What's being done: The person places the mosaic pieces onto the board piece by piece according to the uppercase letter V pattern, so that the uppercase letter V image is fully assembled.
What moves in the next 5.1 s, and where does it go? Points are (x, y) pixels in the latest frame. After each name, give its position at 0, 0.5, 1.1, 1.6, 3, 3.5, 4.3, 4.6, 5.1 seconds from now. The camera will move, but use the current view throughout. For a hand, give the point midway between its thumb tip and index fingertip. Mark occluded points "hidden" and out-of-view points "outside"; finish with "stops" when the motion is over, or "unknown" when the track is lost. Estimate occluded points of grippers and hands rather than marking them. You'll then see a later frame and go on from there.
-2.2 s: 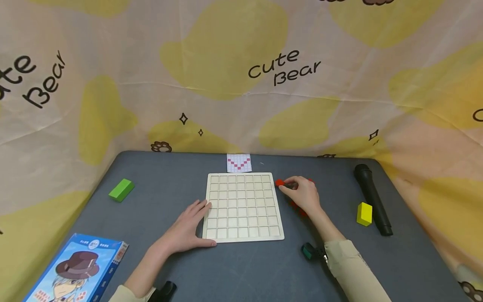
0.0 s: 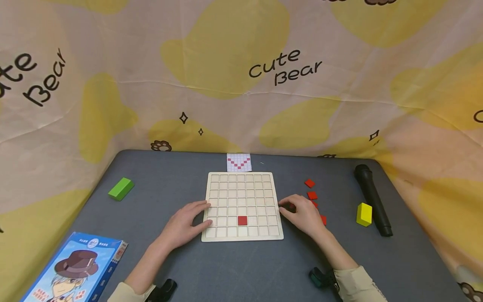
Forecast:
red square mosaic tile: (294, 203) (294, 202) (294, 202) (278, 201) (232, 211) stops
right hand: (277, 208) (294, 204) (295, 205) (278, 205) (232, 212) (242, 208) (293, 208) (303, 212) (302, 212)

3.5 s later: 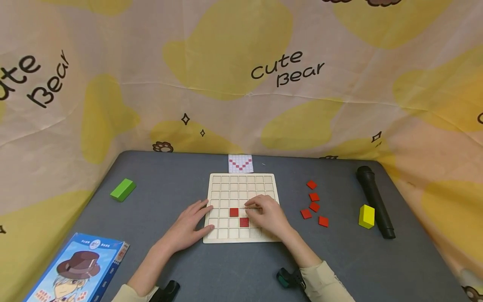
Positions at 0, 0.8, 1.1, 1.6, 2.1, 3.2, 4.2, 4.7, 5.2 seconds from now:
red square mosaic tile: hidden hidden (305, 213) (303, 212) (298, 211) (243, 202) (225, 203) stops
right hand: (243, 209) (295, 209) (305, 213) (304, 214) (298, 212) (241, 204) (224, 203) (227, 201) (262, 189)

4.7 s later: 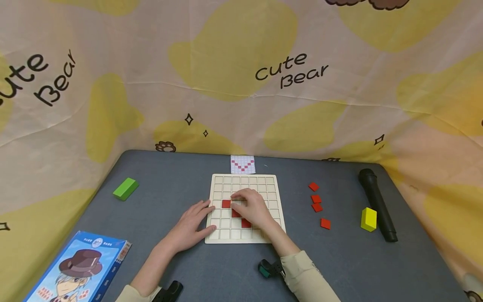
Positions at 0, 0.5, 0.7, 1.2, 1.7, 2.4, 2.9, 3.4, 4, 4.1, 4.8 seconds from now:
red square mosaic tile: (313, 186) (313, 186) (313, 186) (313, 187) (313, 186) (306, 186) (283, 188) (260, 192) (234, 197) (231, 197) (218, 195)
right hand: (229, 201) (264, 190) (280, 188) (309, 186) (315, 188) (308, 189) (284, 191) (260, 194) (234, 199) (230, 199) (217, 195)

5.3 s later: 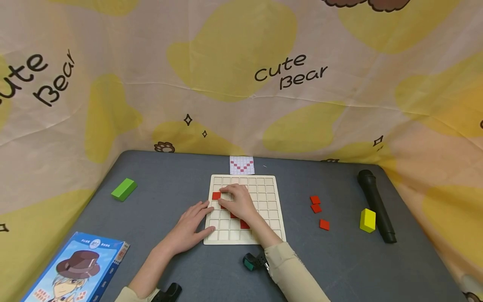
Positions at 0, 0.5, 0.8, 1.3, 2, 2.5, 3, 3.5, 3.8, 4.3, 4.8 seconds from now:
red square mosaic tile: (315, 200) (315, 200) (315, 200) (316, 199) (306, 199) (302, 200) (278, 202) (256, 212) stops
right hand: (217, 195) (241, 192) (264, 194) (307, 195) (307, 201) (303, 202) (278, 204) (255, 214) (254, 215) (261, 211) (309, 207)

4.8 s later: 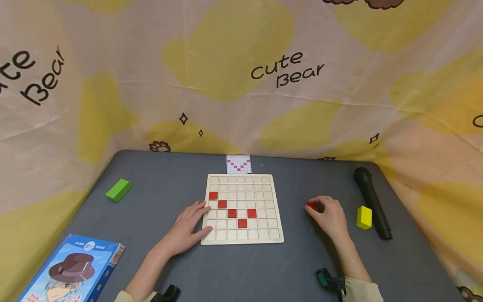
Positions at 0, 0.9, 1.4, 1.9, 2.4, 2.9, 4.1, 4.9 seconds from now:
red square mosaic tile: (312, 206) (307, 207) (304, 206) (281, 205) (263, 203) stops
red square mosaic tile: (322, 223) (322, 223) (322, 223) (322, 223) (322, 223) (322, 223) (322, 223) (304, 213)
right hand: (306, 206) (309, 211) (306, 209) (282, 208) (264, 206) (261, 205) (321, 222) (304, 214)

